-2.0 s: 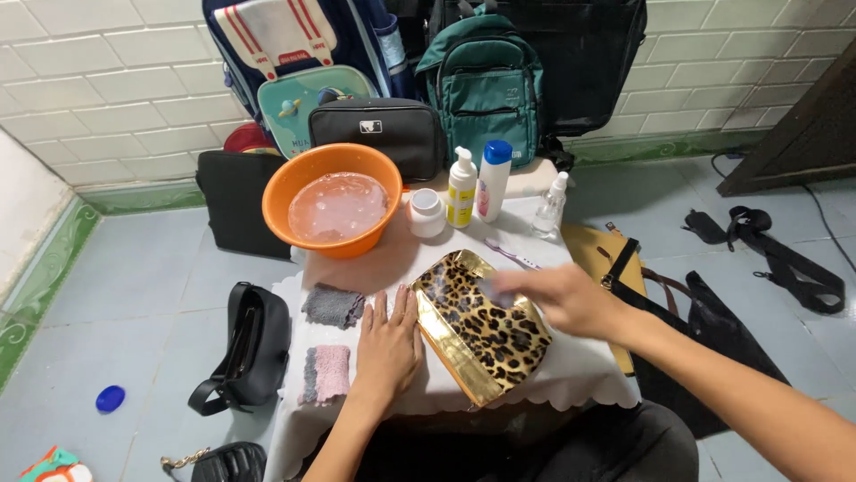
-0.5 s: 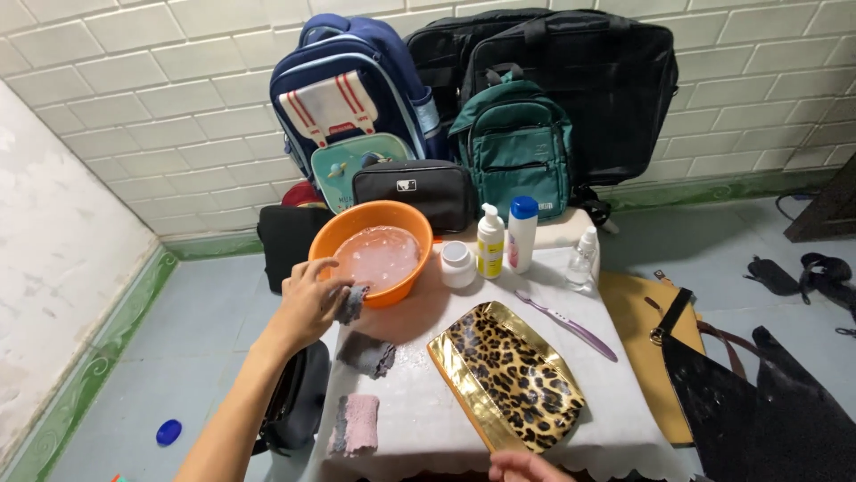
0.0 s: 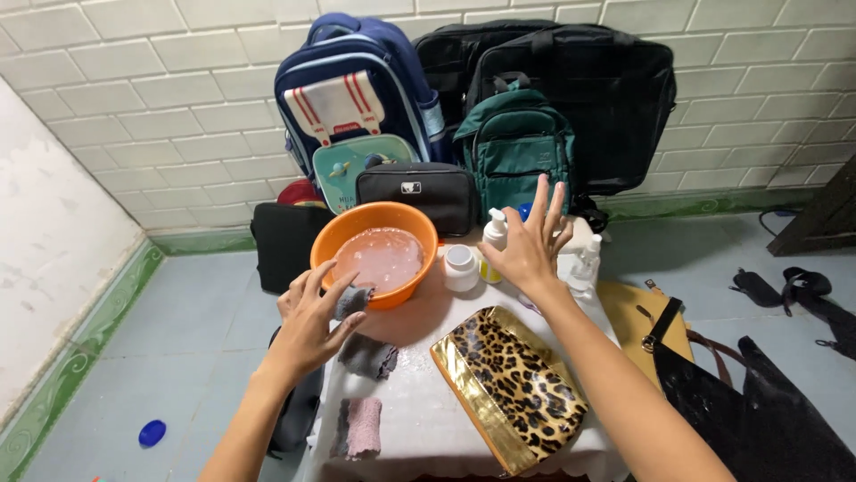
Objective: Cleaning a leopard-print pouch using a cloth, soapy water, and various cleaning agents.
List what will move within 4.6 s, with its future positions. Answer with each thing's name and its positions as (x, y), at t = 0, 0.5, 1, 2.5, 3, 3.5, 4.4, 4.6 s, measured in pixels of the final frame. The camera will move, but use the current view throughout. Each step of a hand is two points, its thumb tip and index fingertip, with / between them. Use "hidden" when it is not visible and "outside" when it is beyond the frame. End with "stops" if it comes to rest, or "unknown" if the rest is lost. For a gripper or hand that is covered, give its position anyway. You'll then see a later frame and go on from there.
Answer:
white and yellow pump bottle: (494, 248) (494, 248) (536, 230) (557, 396) (541, 394) (544, 365) (490, 255) (490, 251)
left hand: (364, 315)/(357, 273) (343, 382)/(336, 346) (430, 400)/(431, 374) (467, 385)/(456, 358) (467, 386)/(455, 358) (466, 387)/(455, 360) (466, 385)/(457, 362) (470, 386)/(452, 355)
right hand: (485, 246)/(507, 214) (480, 247)/(508, 229) (529, 234)/(556, 209) (537, 393)/(531, 329) (519, 387)/(509, 341) (525, 361)/(537, 297) (495, 245)/(515, 210) (574, 297)/(572, 287)

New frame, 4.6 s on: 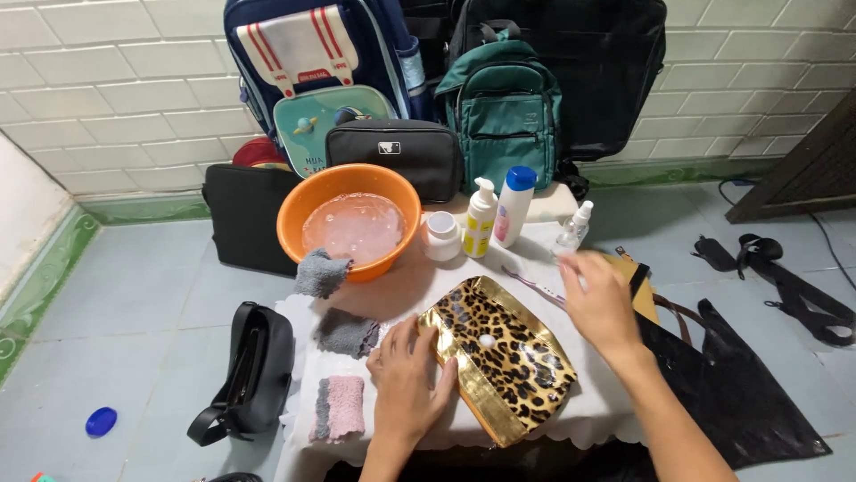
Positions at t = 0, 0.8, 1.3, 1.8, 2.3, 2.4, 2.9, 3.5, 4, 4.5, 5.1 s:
purple and white toothbrush: (548, 295) (549, 372) (487, 373) (475, 360) (495, 353) (481, 385) (471, 357) (480, 379) (490, 370) (510, 365) (489, 388)
left hand: (455, 362)/(435, 331) (454, 368)/(435, 343) (437, 355)/(429, 339) (430, 355)/(427, 348) (427, 354)/(427, 346) (430, 352)/(430, 345) (431, 361)/(431, 335) (431, 360)/(430, 334) (431, 364)/(431, 323) (432, 363)/(435, 333) (432, 363)/(436, 332)
right hand: (564, 269)/(562, 258) (576, 400)/(558, 372) (512, 392)/(490, 365) (494, 381)/(476, 359) (518, 371)/(498, 350) (511, 412)/(483, 374) (489, 382)/(478, 348) (508, 398)/(483, 380) (516, 392)/(493, 372) (537, 391)/(509, 360) (522, 406)/(487, 382)

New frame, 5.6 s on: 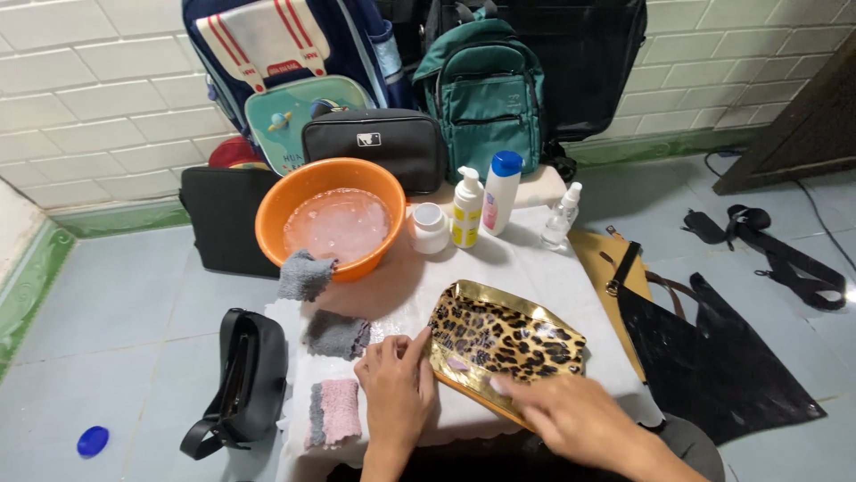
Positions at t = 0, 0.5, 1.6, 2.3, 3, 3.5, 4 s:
leopard-print pouch with gold trim: (506, 349) (504, 350) (504, 346) (501, 346) (510, 344) (509, 360) (480, 348)
purple and white toothbrush: (498, 383) (489, 355) (524, 368) (511, 385) (499, 383) (543, 407) (559, 376)
left hand: (428, 361)/(427, 329) (425, 362)/(426, 330) (428, 362)/(426, 331) (435, 362)/(424, 335) (437, 368)/(432, 370) (448, 332)/(433, 310) (409, 345)/(394, 335)
right hand: (528, 407)/(497, 382) (514, 376)/(487, 350) (554, 391)/(521, 370) (539, 425)/(515, 387) (526, 410)/(494, 389) (548, 434)/(544, 399) (579, 416)/(572, 390)

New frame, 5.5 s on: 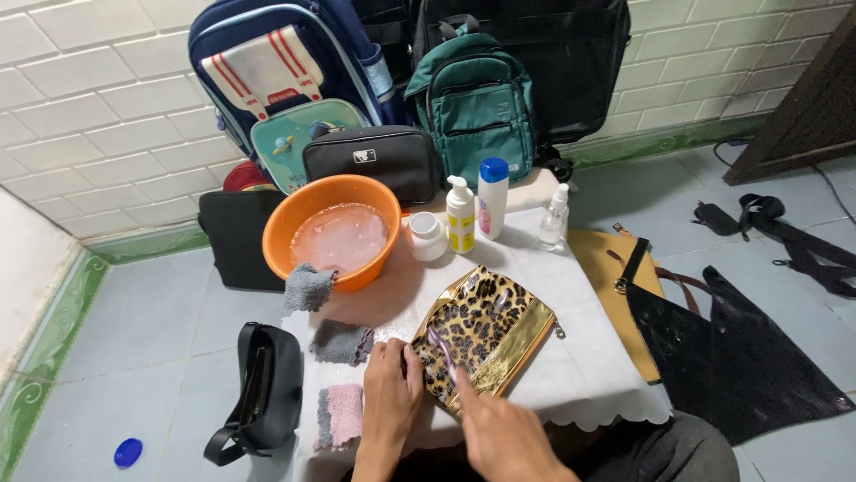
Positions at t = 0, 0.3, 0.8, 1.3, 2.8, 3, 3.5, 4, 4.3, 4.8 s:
purple and white toothbrush: (455, 374) (438, 383) (492, 319) (502, 386) (496, 309) (484, 331) (492, 335) (515, 318) (520, 301) (518, 312)
left hand: (411, 352)/(410, 355) (404, 348)/(407, 348) (406, 353)/(406, 339) (420, 364)/(413, 330) (430, 377)/(429, 336) stops
right hand: (469, 410)/(460, 365) (469, 426)/(451, 376) (520, 348)/(500, 309) (540, 413)/(505, 389) (531, 338)/(499, 303) (515, 360)/(489, 322) (524, 358)/(494, 329) (552, 356)/(521, 311) (551, 339)/(525, 298) (542, 351)/(525, 299)

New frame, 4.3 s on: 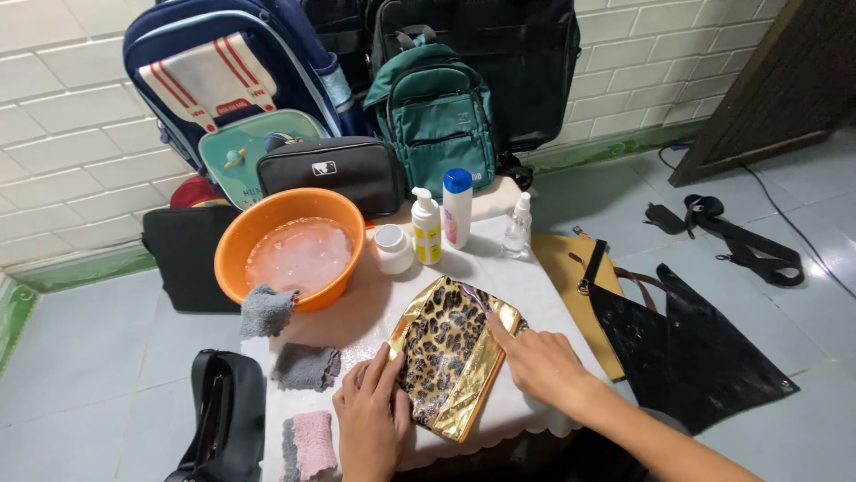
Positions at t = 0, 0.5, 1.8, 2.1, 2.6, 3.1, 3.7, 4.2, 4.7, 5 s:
purple and white toothbrush: (491, 315) (490, 326) (490, 396) (487, 429) (536, 348) (483, 454) (464, 436) (476, 306) (458, 342) (442, 351)
left hand: (401, 396)/(399, 355) (399, 399)/(399, 359) (399, 401)/(399, 360) (404, 392)/(396, 356) (445, 417)/(397, 359) (430, 415)/(400, 356) (418, 410)/(398, 356) (402, 392)/(395, 355) stops
right hand: (523, 351)/(496, 311) (515, 364)/(496, 312) (513, 442)/(502, 397) (520, 456)/(498, 427) (566, 383)/(543, 351) outside/(489, 453) (500, 471)/(473, 427) (497, 340)/(482, 302) (477, 367)/(442, 320) (456, 374)/(424, 331)

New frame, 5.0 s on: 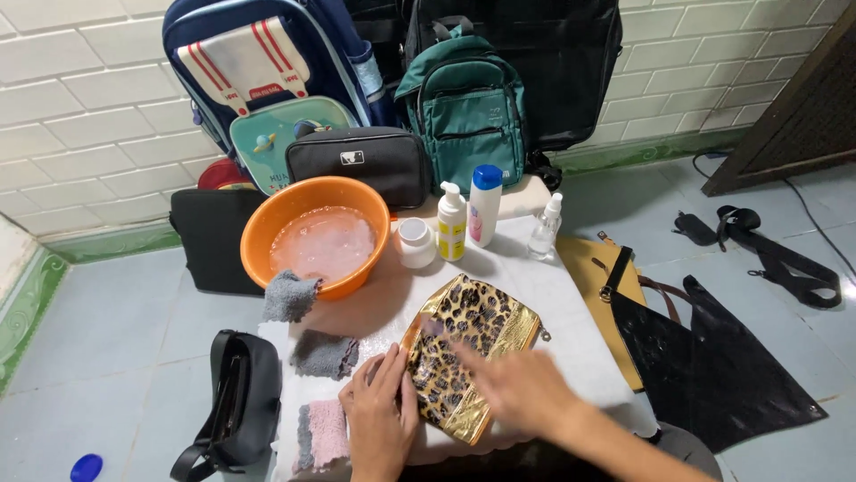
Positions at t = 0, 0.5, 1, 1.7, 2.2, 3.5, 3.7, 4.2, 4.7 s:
purple and white toothbrush: (459, 347) (461, 350) (486, 302) (491, 387) (521, 381) (453, 380) (484, 331) (489, 373) (485, 318)
left hand: (410, 385)/(403, 349) (411, 387)/(406, 366) (409, 384)/(401, 367) (408, 384)/(399, 365) (404, 385)/(397, 367) (403, 379)/(397, 360) stops
right hand: (472, 371)/(441, 326) (471, 378)/(451, 336) (508, 334)/(487, 292) (537, 412)/(488, 387) (553, 420)/(520, 374) (479, 407)/(447, 377) (502, 352)/(478, 332) (540, 394)/(489, 377) (506, 338)/(478, 319)

